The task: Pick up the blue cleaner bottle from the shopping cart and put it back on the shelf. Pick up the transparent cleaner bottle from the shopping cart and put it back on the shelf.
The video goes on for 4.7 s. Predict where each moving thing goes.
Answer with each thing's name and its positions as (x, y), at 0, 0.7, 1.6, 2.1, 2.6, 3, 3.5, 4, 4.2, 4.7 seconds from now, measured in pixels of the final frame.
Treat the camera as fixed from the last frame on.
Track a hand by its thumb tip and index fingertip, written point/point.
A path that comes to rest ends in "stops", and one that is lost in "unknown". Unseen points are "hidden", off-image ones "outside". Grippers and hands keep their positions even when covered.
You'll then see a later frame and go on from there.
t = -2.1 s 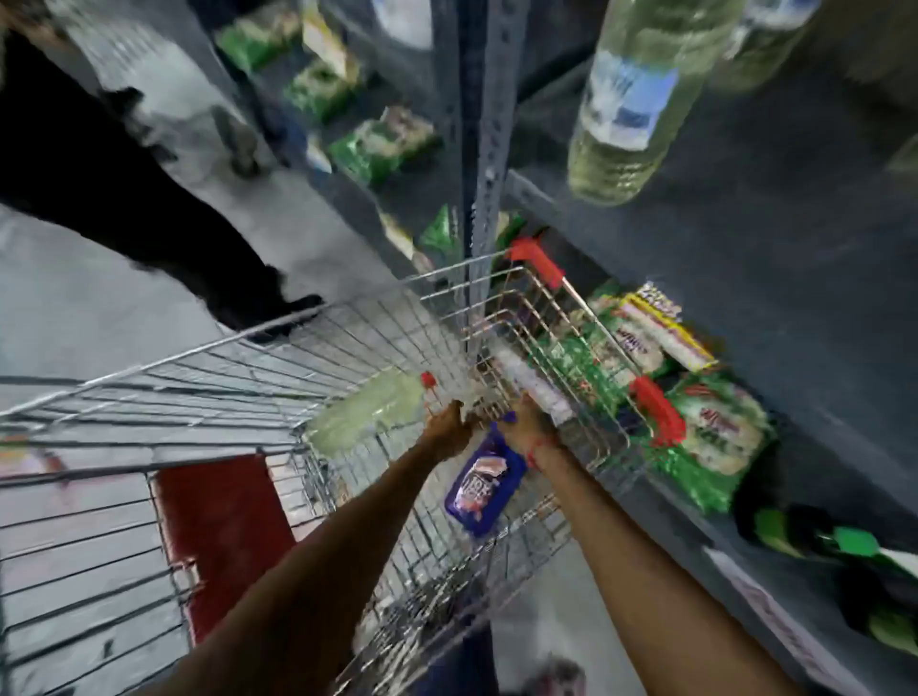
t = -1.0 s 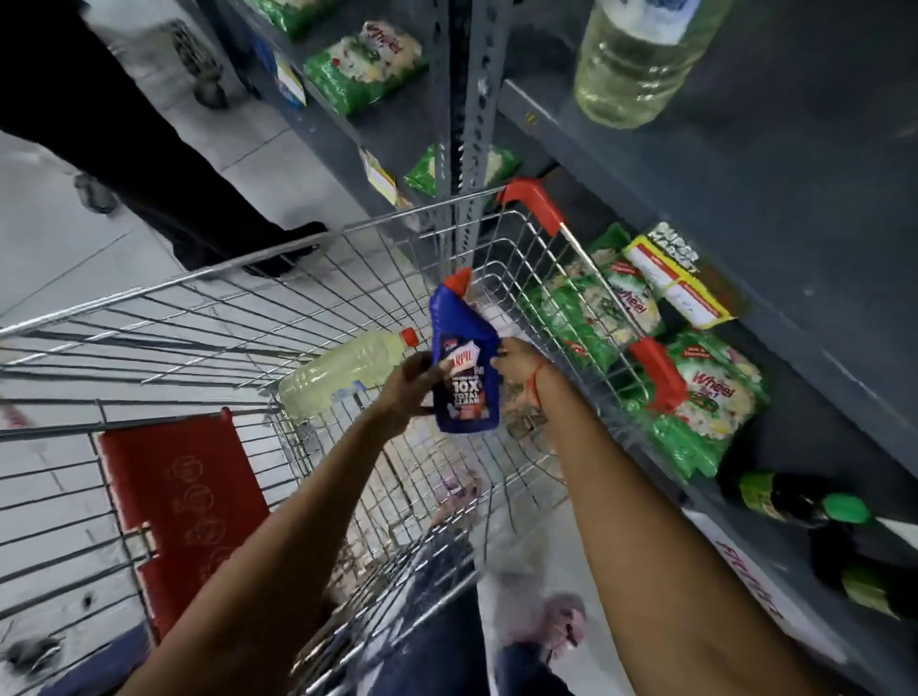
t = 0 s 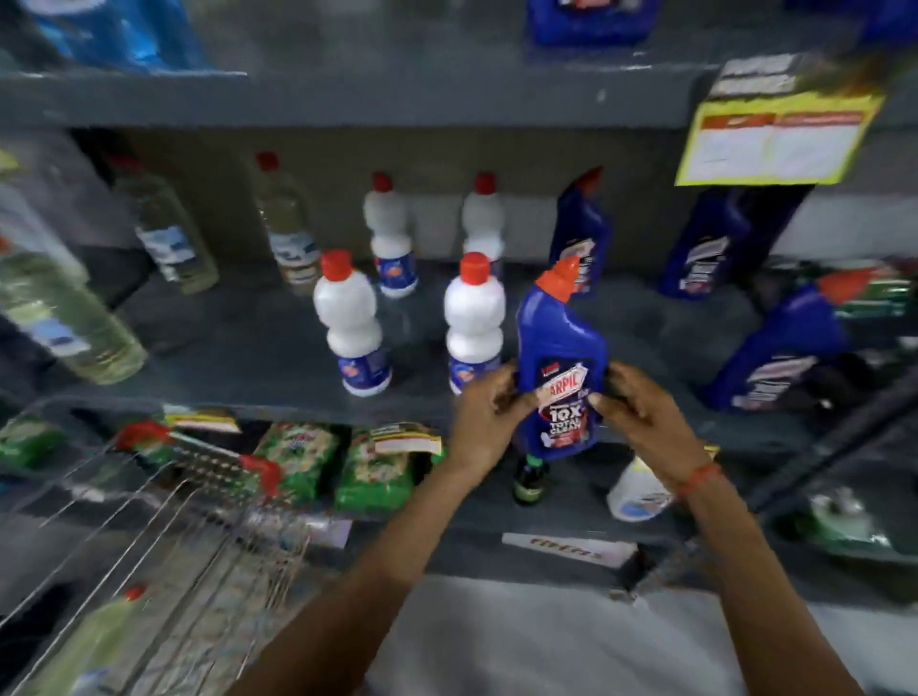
blue Harpic cleaner bottle: (559, 366) (604, 326) hidden hidden hidden hidden hidden hidden hidden hidden
transparent cleaner bottle with red cap: (86, 649) (86, 649) (86, 649) (71, 655) (114, 656) (125, 649) (115, 486) (209, 331) (237, 323) (244, 317)
left hand: (538, 395)/(538, 379) (590, 348)/(583, 331) (131, 487)/(138, 470) (31, 684)/outside outside/(38, 677) (98, 675)/(91, 678) (69, 542)/(96, 522) (199, 410)/(195, 362) (219, 385)/(208, 342) (196, 381)/(163, 333)
right hand: (590, 402)/(584, 370) (630, 353)/(638, 324) (171, 466)/(160, 450) (57, 647)/(73, 630) (106, 656)/(104, 659) (110, 630)/(133, 636) (87, 514)/(102, 500) (190, 387)/(206, 341) (224, 371)/(243, 324) (219, 384)/(265, 327)

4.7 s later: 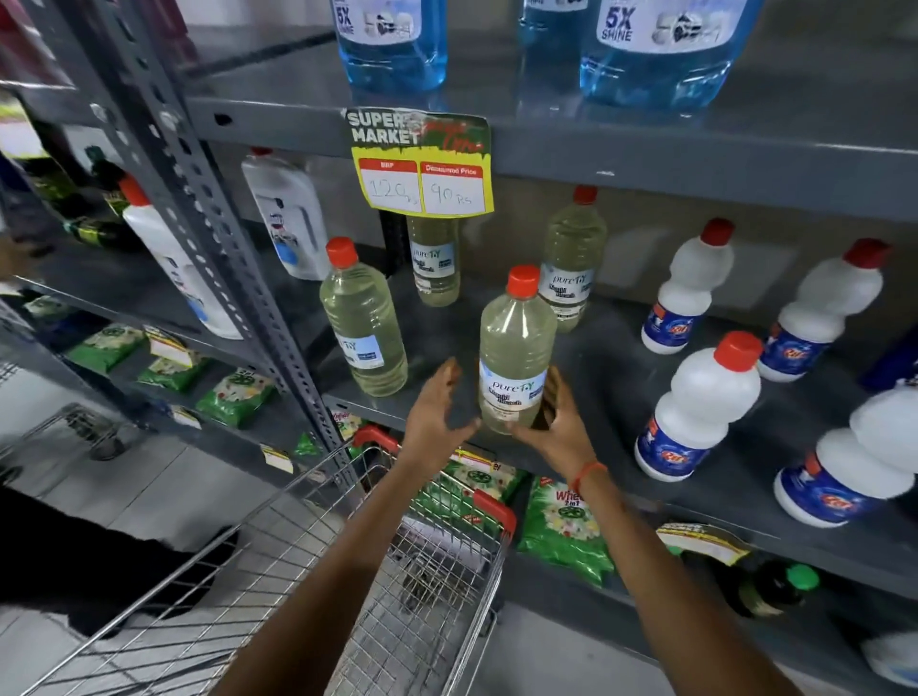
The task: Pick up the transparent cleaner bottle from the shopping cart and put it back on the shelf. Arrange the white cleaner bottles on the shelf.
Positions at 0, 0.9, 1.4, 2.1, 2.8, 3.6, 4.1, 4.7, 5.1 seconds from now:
transparent cleaner bottle with red cap: (515, 353) (537, 354) (545, 359) (544, 360) (541, 359) (519, 367) stops
white cleaner bottle with red cap: (697, 409) (697, 409) (697, 409) (697, 409) (697, 409) (697, 409) (675, 398) (671, 400) (690, 406)
left hand: (483, 424)/(452, 363) (403, 384)/(356, 361) (402, 384)/(358, 358) (403, 385)/(361, 359) (406, 384)/(359, 361) (656, 465)/(586, 394) (712, 471)/(653, 428) (711, 473)/(645, 422) (888, 502)/(761, 454)
right hand: (503, 431)/(543, 372) (488, 417)/(536, 391) (494, 422)/(544, 397) (495, 423)/(541, 394) (494, 422)/(540, 395) (715, 466)/(737, 435) (786, 505)/(843, 486) (783, 504)/(843, 482) outside

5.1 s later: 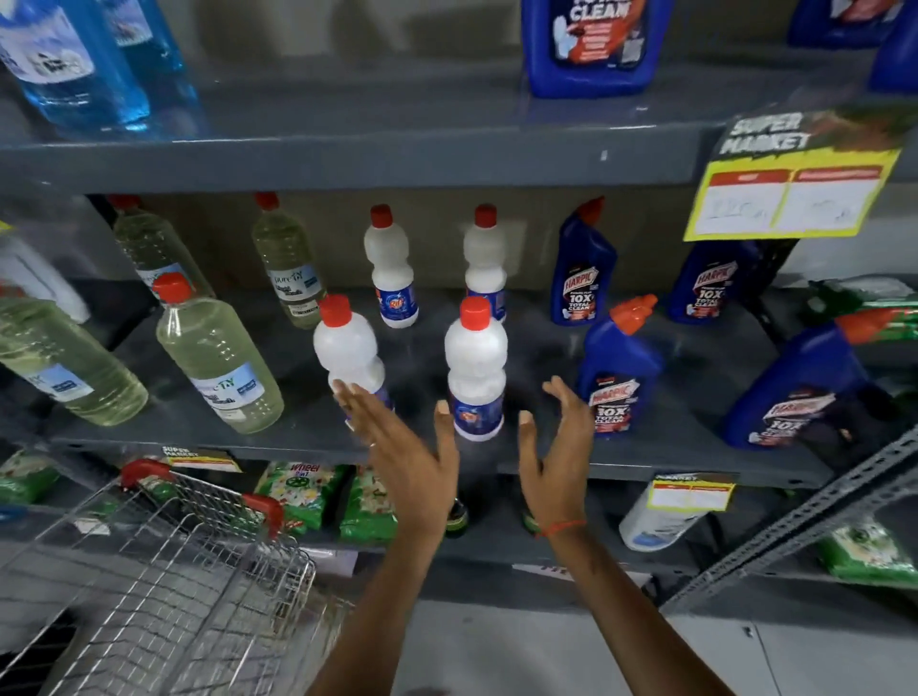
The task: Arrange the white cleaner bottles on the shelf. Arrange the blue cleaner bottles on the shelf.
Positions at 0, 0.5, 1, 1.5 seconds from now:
blue Harpic cleaner bottle: (617, 372) (607, 375) (596, 370) (607, 376)
left hand: (444, 402)/(351, 389) (670, 421)/(558, 400) (660, 406)/(561, 395) (675, 412)/(564, 403)
right hand: (526, 412)/(552, 382) (724, 434)/(841, 422) (718, 421)/(828, 403) (715, 420)/(826, 409)

